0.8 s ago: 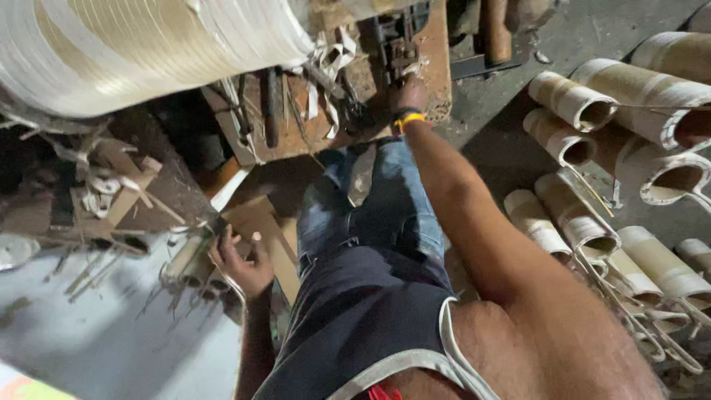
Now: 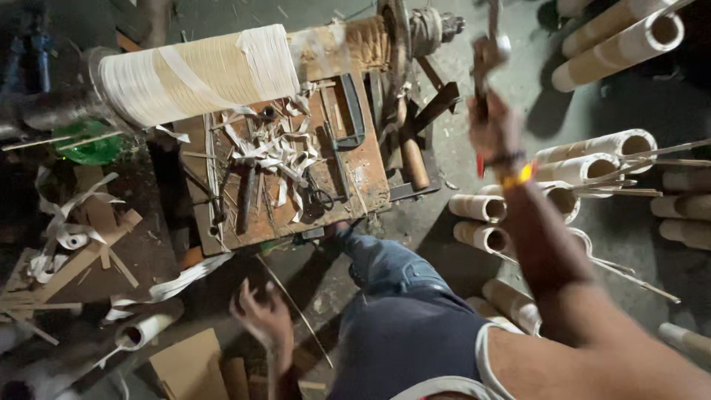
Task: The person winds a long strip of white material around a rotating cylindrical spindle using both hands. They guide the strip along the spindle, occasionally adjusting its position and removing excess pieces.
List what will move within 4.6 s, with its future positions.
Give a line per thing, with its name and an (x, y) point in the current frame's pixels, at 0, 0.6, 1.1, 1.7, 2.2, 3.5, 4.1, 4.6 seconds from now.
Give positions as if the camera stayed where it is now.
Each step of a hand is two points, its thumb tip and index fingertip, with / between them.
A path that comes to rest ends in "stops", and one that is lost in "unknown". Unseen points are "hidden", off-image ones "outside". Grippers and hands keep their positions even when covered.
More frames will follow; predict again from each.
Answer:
red-handled pipe wrench: (484, 89) (444, 90) (423, 92) (412, 52) outside (430, 82) (427, 148) (336, 158)
metal spindle nut: (448, 26) (448, 26) (448, 26) (448, 26) (430, 13) hidden (431, 35) (431, 36)
left hand: (269, 282)/(245, 278) (344, 141)/(315, 120) (340, 71)/(304, 44) (349, 60)/(317, 28) (319, 62)/(313, 29) (328, 311)/(319, 301) (353, 363)/(345, 365) (354, 337)/(343, 339)
right hand: (457, 103)/(458, 110) (431, 105)/(440, 114) (412, 122)/(411, 117) (390, 69)/(390, 76) outside (428, 100)/(427, 110) (399, 150)/(397, 155) (366, 157)/(368, 171)

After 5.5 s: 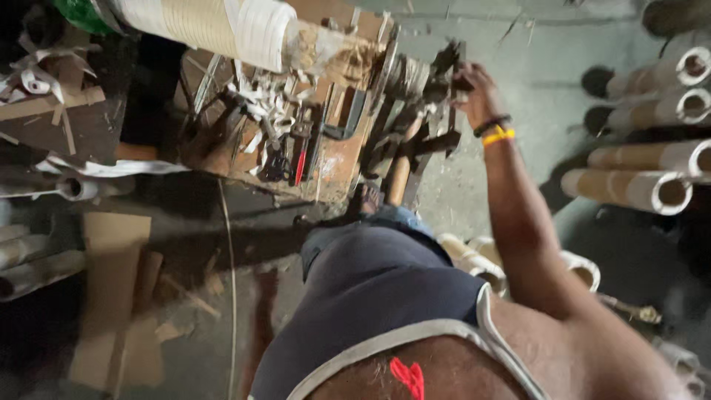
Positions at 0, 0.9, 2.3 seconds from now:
metal spindle nut: (447, 84) (446, 96) (458, 97)
left hand: (280, 263)/(271, 254) (284, 272)/(273, 261) (279, 267)/(259, 262)
right hand: (459, 73)/(451, 76) (460, 77)/(443, 85) (473, 85)/(462, 78)

